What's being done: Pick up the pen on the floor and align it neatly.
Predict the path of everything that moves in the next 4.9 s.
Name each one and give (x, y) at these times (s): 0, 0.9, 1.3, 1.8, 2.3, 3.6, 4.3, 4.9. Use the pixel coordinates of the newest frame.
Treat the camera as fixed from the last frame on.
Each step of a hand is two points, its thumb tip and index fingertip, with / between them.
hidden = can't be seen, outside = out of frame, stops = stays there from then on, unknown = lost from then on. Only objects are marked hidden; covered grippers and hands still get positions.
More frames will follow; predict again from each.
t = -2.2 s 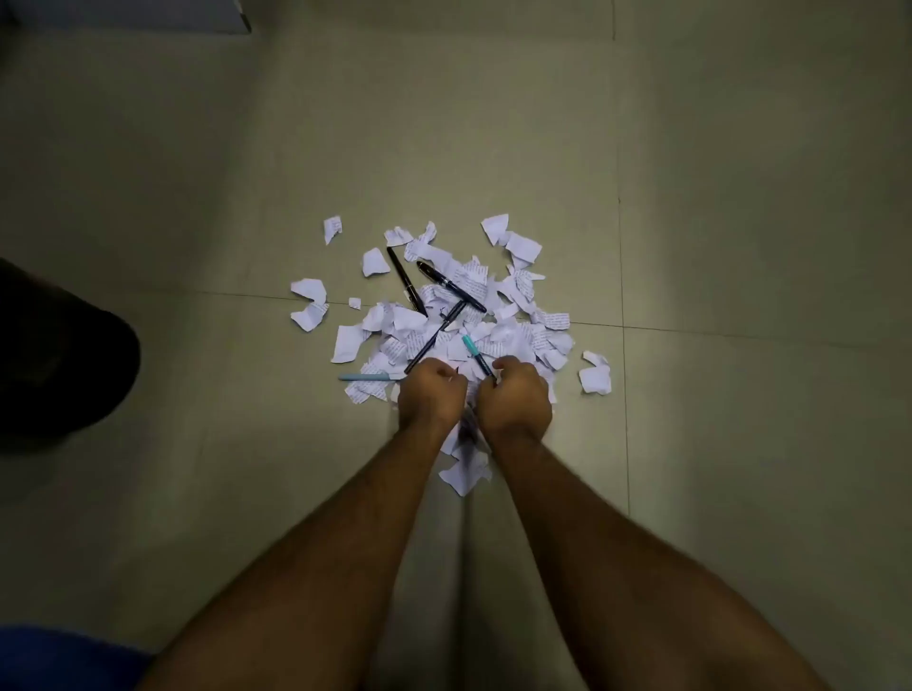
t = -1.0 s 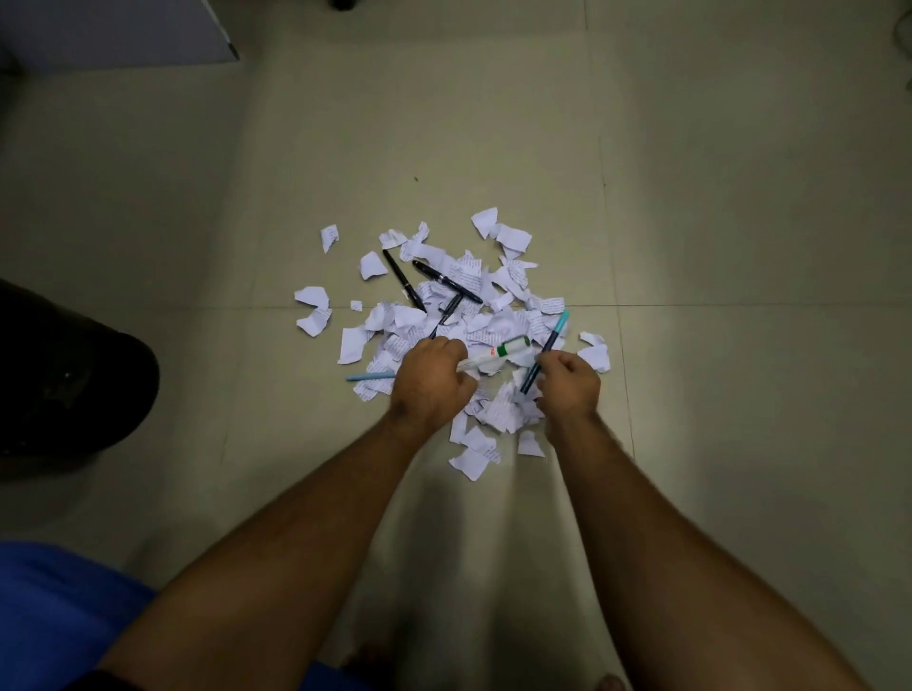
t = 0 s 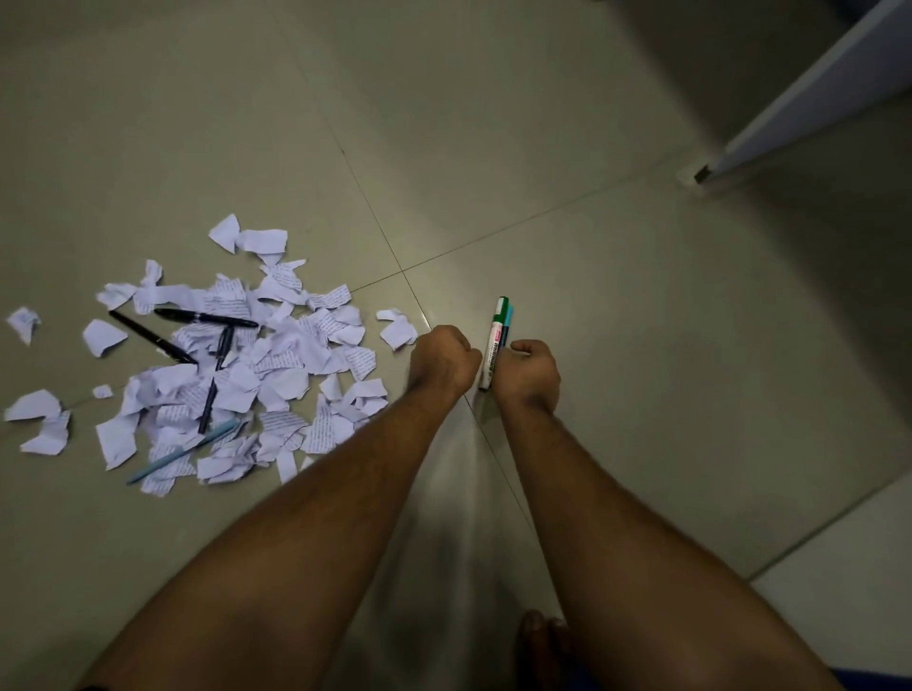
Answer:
light blue pen: (185, 450) (185, 450) (200, 445) (199, 442) (209, 418) (525, 357) stops
slim black pen: (215, 378) (215, 378) (207, 382) (206, 378) (241, 367) (559, 354) (545, 367) (545, 367)
left hand: (474, 349)/(468, 354) (192, 454)/(197, 433) (171, 457)/(173, 435) (176, 458)/(173, 439) (197, 430)/(199, 429) (511, 344)/(509, 335) (204, 354)/(211, 350) (179, 345)/(162, 361)
right hand: (506, 347)/(513, 346) (226, 399)/(234, 387) (189, 394)/(215, 394) (181, 393)/(220, 396) (236, 381)/(243, 398) (546, 379)/(541, 385) (266, 327)/(266, 333) (228, 325)/(239, 318)

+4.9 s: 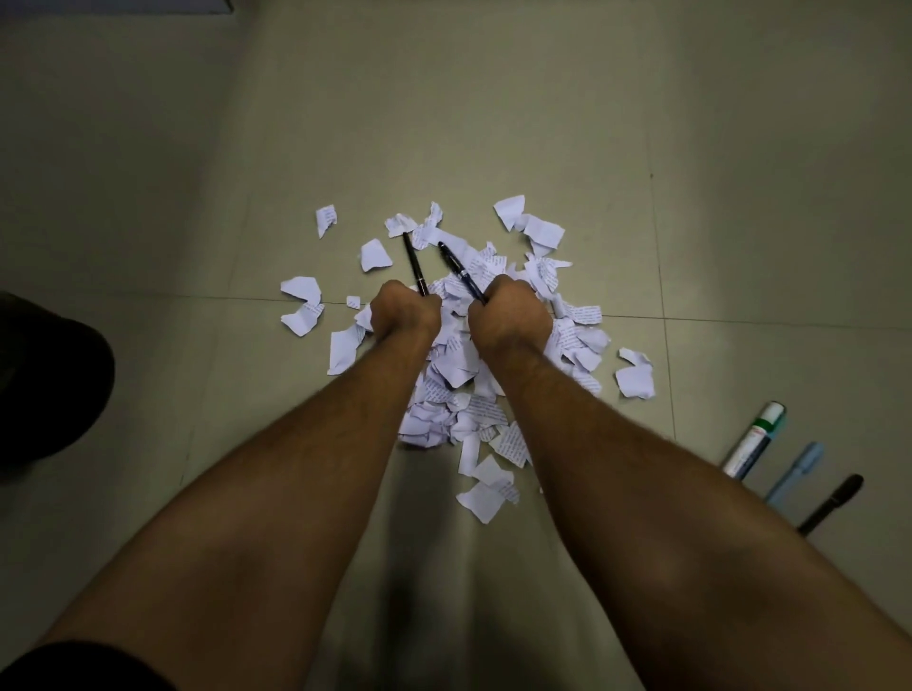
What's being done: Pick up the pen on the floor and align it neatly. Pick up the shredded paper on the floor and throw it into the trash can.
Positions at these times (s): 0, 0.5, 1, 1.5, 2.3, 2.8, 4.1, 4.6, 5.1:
matte black pen: (415, 265) (477, 260) (731, 393) (846, 530) stops
glossy black pen with silver trim: (462, 272) (532, 270) (778, 396) (873, 536) (869, 546) stops
black trash can: (47, 378) (47, 378) (47, 378) (47, 378) (47, 378) (47, 378) outside outside (21, 341)
left hand: (435, 294)/(410, 300) (469, 300)/(463, 313) (701, 367)/(721, 370) (896, 496)/(857, 486) (732, 416)/(733, 418) (381, 290)/(385, 303) outside (44, 410)/(100, 417) (191, 433)/(211, 442)
right hand: (483, 296)/(490, 293) (524, 309)/(526, 314) (747, 434)/(741, 438) (838, 573)/(835, 577) (754, 449)/(748, 443) (437, 309)/(431, 320) outside (95, 357)/(132, 355) (183, 339)/(210, 356)

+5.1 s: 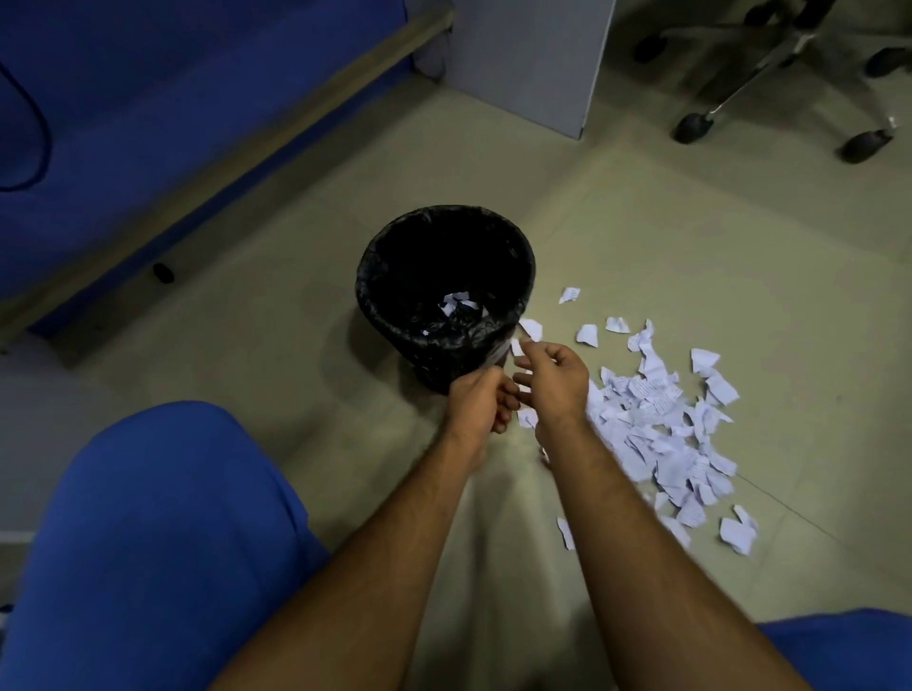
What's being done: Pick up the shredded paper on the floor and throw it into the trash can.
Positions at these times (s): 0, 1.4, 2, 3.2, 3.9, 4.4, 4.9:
handful of torn paper: hidden (608, 435) (615, 389) (464, 316) stops
left hand: (502, 384)/(514, 394) (582, 425)/(585, 424) (593, 369)/(589, 379) (462, 261)/(475, 250) (620, 355)/(627, 350) (590, 496)/(569, 425) (576, 461)/(572, 456)
right hand: (523, 340)/(529, 355) (640, 458)/(630, 450) (643, 407)/(633, 414) (499, 262)/(496, 243) (640, 368)/(629, 365) (585, 498)/(620, 461) (603, 478)/(602, 471)

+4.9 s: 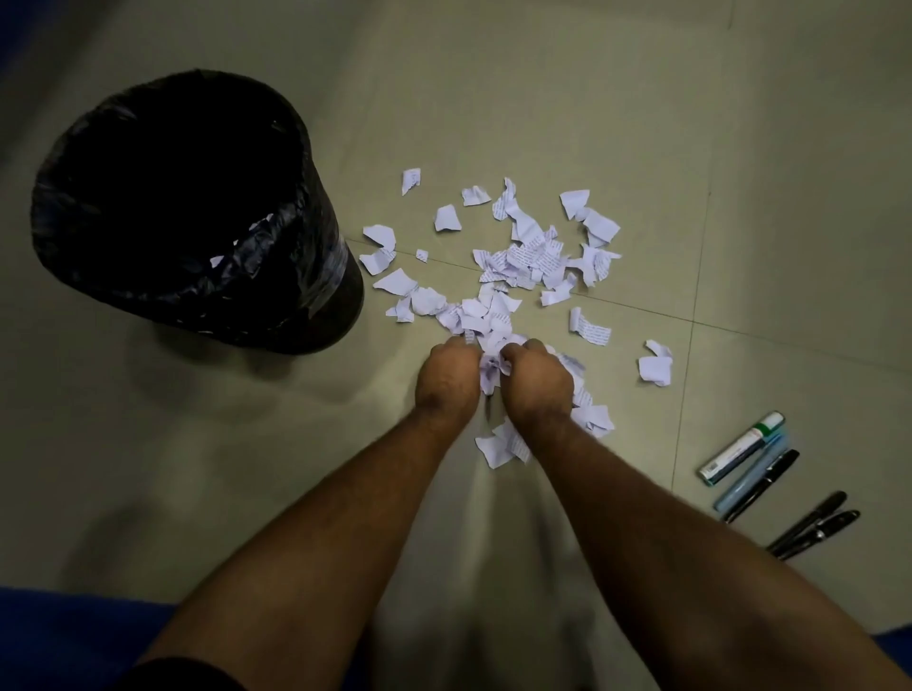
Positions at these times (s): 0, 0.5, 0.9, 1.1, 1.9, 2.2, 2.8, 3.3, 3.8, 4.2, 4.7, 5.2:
handful of torn paper: (492, 363) (493, 323) (389, 179) (253, 133) (244, 239) (244, 239) (244, 239) (244, 239) (244, 239) (244, 239) hidden hidden
handful of torn paper: hidden hidden hidden hidden hidden (523, 430) (531, 353) (540, 355) (534, 354) (503, 301) (210, 118) (246, 215)
left hand: (475, 364)/(471, 360) (451, 324)/(460, 315) (333, 194)/(341, 182) (175, 92)/(186, 109) (361, 163)/(379, 143) (495, 349)/(496, 319) (500, 381)/(502, 352) (528, 396)/(533, 333) (492, 360)/(498, 348) (459, 303)/(472, 297) (171, 123)/(186, 107) (200, 130)/(209, 118)
right hand: (509, 369)/(506, 363) (524, 325)/(521, 325) (402, 178)/(402, 196) (241, 119)/(246, 133) (413, 156)/(410, 147) (537, 343)/(543, 328) (538, 382)/(560, 361) (549, 368)/(552, 350) (564, 355)/(558, 356) (521, 311)/(510, 322) (208, 121)/(217, 153) (255, 117)/(248, 99)

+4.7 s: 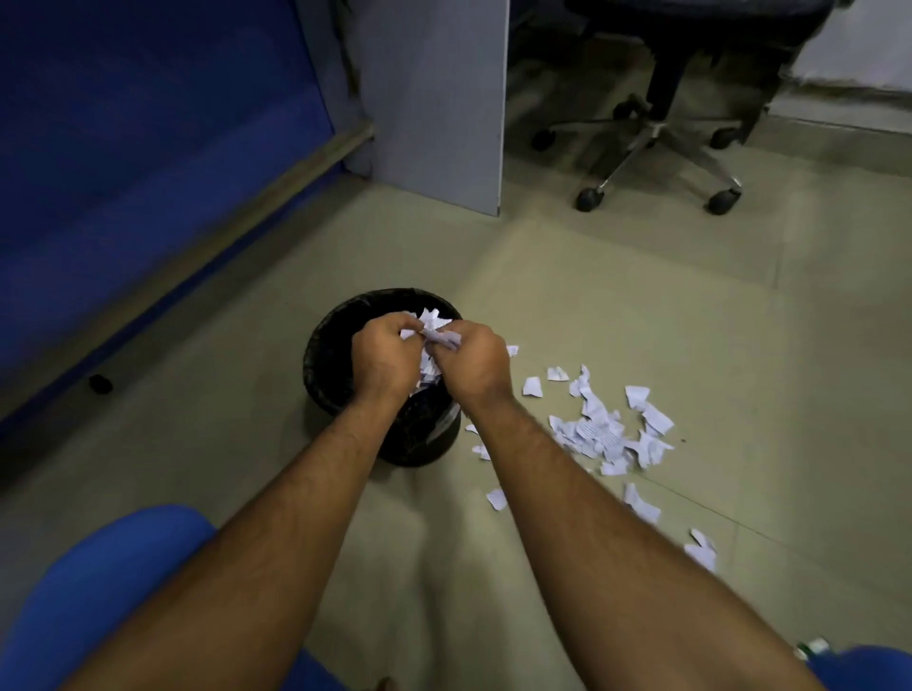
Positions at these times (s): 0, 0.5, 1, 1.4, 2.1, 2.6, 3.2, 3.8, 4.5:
handful of torn paper: (432, 333) (421, 376) (421, 376) (421, 376) (421, 376) (421, 376) hidden hidden hidden
handful of torn paper: hidden hidden (592, 431) (592, 431) (573, 464) (571, 470) (487, 334) (413, 372) (413, 372)
left hand: (413, 334)/(421, 325) (423, 337)/(427, 330) (555, 472)/(560, 450) (543, 478)/(533, 446) (545, 490)/(556, 472) (547, 464)/(553, 464) (469, 329)/(478, 335) (394, 353)/(404, 340) (521, 414)/(530, 400)
right hand: (432, 337)/(431, 352) (453, 335)/(449, 322) (584, 462)/(591, 448) (579, 463)/(602, 448) (582, 486)/(582, 479) (593, 474)/(586, 472) (507, 333)/(500, 329) (429, 339)/(432, 325) (555, 420)/(565, 411)

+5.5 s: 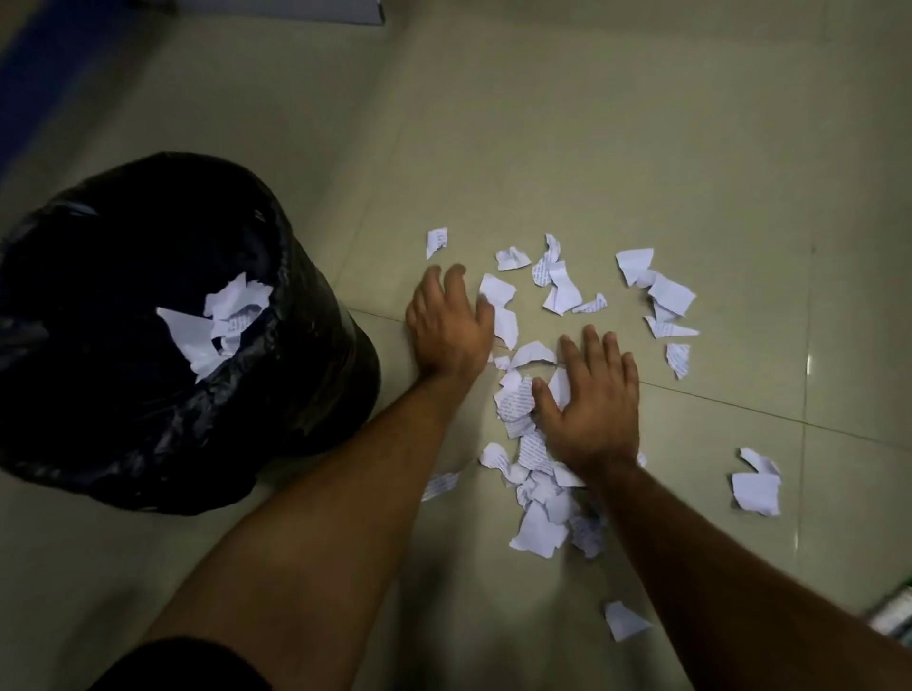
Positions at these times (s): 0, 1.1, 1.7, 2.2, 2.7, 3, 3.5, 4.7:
pile of torn paper scraps: (530, 406) (566, 425) (574, 433) (581, 443) (564, 438) (548, 444) (563, 445) (556, 471)
left hand: (482, 302)/(458, 277) (631, 314)/(615, 280) (667, 358)/(666, 322) (582, 431)/(579, 398) (535, 473)/(520, 428) (517, 502)/(489, 456) (566, 554)/(516, 501) (515, 489)/(516, 486)
right hand: (543, 380)/(573, 340) (620, 417)/(656, 383) (653, 411)/(693, 377) (639, 434)/(653, 391) (615, 462)/(648, 423) (583, 495)/(621, 453) (598, 560)/(624, 545) (591, 501)/(585, 502)

